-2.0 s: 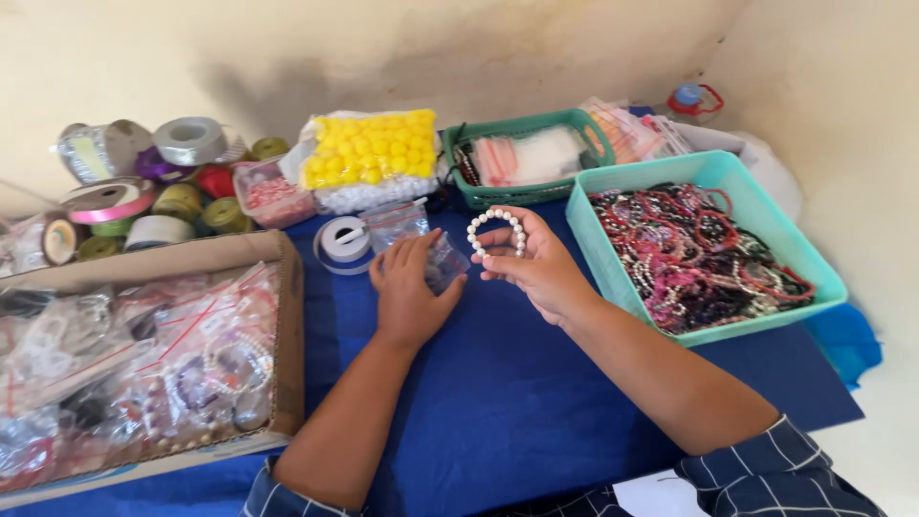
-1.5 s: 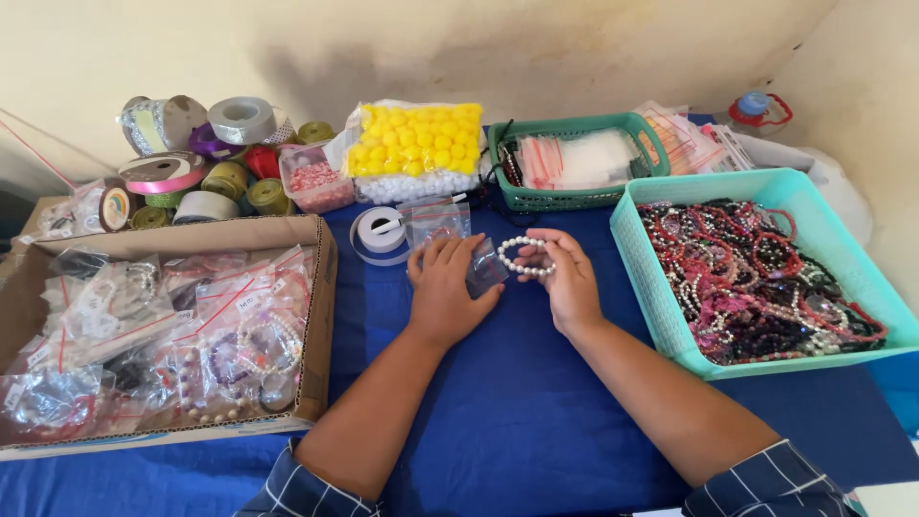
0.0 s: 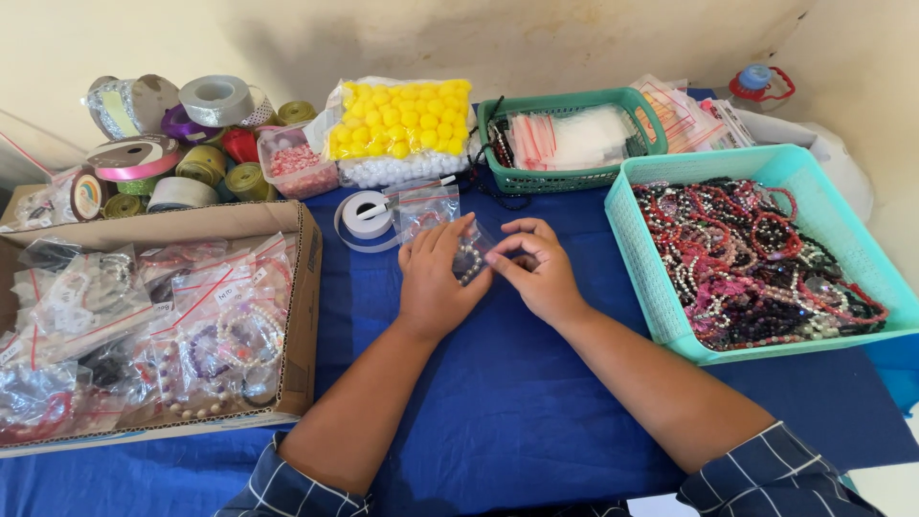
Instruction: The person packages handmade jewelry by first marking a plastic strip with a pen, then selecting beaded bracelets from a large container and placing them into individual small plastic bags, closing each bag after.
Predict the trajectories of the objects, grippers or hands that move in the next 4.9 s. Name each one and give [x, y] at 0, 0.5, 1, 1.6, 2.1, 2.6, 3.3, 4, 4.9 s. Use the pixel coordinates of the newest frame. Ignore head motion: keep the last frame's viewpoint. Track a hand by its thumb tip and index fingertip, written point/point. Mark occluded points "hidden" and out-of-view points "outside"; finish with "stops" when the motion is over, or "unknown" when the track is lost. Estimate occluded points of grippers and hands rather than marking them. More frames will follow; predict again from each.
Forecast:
white pearl bracelet: [465, 260] [508, 301] [508, 301] [503, 309] [505, 307] [497, 299] [493, 283] [466, 241] [461, 231]
small clear zip bag: [471, 254] [503, 284] [503, 282] [503, 293] [505, 290] [497, 282] [499, 264] [466, 230] [458, 220]
left hand: [488, 271]/[470, 218] [486, 258]/[479, 231] [475, 248]/[478, 250] [481, 252]/[483, 256] [483, 254]/[481, 256] [473, 248]/[474, 250] [482, 253]/[482, 240] [424, 222]/[418, 206] [452, 235]/[450, 220]
right hand: [490, 261]/[495, 252] [517, 236]/[519, 227] [518, 237]/[525, 219] [497, 256]/[519, 203] [499, 251]/[525, 211] [509, 241]/[525, 212] [537, 223]/[527, 200] [486, 232]/[496, 216] [564, 136]/[568, 129]

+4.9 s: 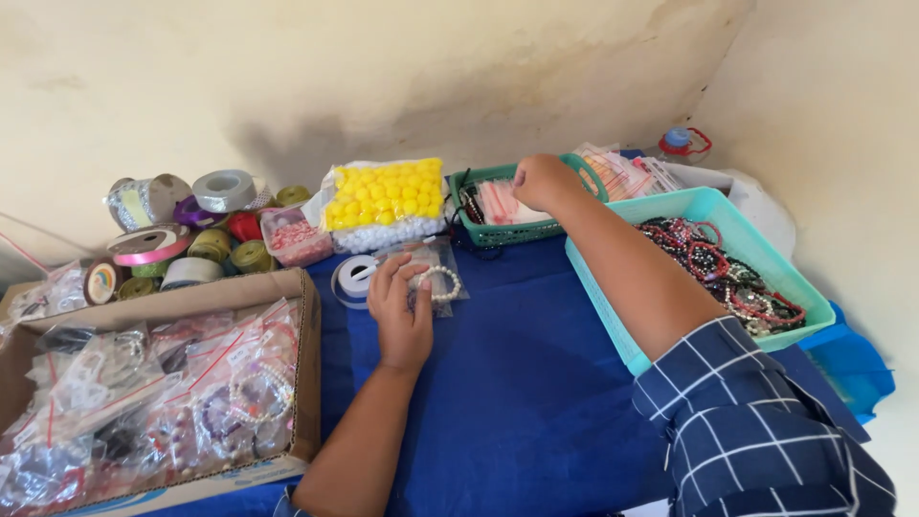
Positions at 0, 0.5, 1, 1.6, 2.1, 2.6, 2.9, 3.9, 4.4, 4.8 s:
small clear zip bag: hidden hidden [526, 207] [487, 181] [450, 260] [440, 275] [445, 274] [449, 286] [452, 292] [459, 292]
left hand: [426, 282]/[422, 269] [432, 287]/[429, 272] [434, 287]/[432, 272] [433, 284]/[431, 268] [450, 293]/[451, 289] [449, 297]/[451, 295] [451, 300]/[447, 295] [445, 303]/[436, 303] [453, 299]/[448, 292] [435, 289]/[421, 256]
right hand: [515, 193]/[518, 187] [510, 193]/[526, 191] [528, 199]/[528, 201] [494, 198]/[496, 197] [455, 296]/[462, 293] [458, 300]/[460, 297] [459, 297]/[451, 286] [470, 289]/[467, 289] [472, 289]/[458, 282] [478, 286]/[476, 287]

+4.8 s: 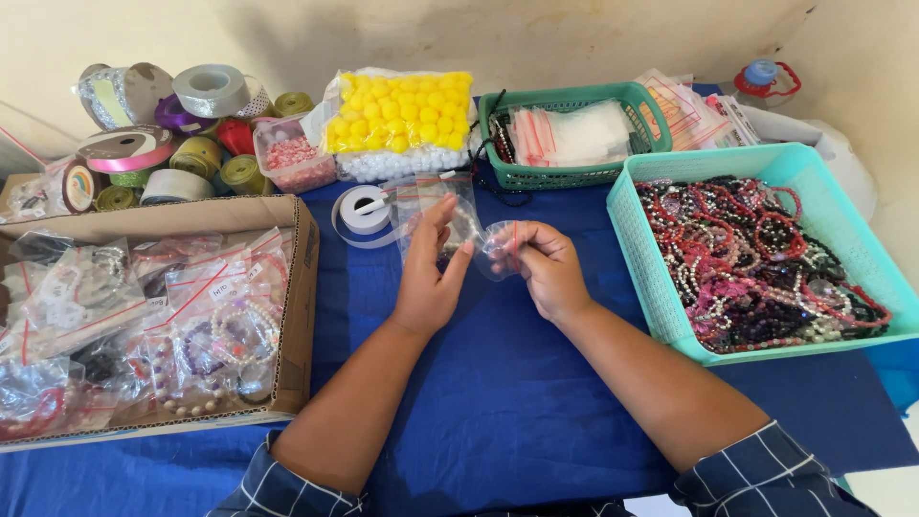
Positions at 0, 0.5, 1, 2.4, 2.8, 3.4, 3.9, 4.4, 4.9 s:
black cord bracelet: hidden hidden hidden hidden hidden hidden [787, 260] [785, 238] [760, 221]
left hand: [466, 245]/[454, 206] [458, 239]/[440, 204] [450, 233]/[440, 214] [502, 276]/[490, 222] [505, 277]/[486, 225] [507, 271]/[484, 224] [501, 268]/[480, 225] stops
right hand: [514, 244]/[512, 246] [520, 235]/[510, 227] [510, 233]/[510, 235] [492, 258]/[492, 244] [516, 239]/[522, 223] [749, 228]/[746, 213] [807, 269]/[790, 255] [789, 229]/[780, 225] [776, 182]/[745, 204]

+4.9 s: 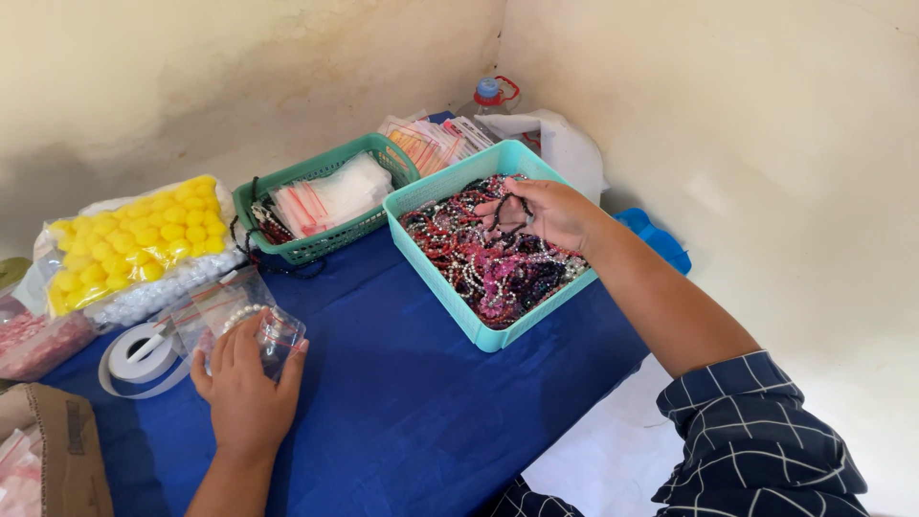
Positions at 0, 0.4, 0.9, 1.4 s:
black cord bracelet: [511, 215] [453, 239] [325, 304] [326, 295]
right hand: [507, 181]/[494, 205] [449, 201]/[439, 215] [326, 287]/[316, 281] [334, 275]/[322, 271]

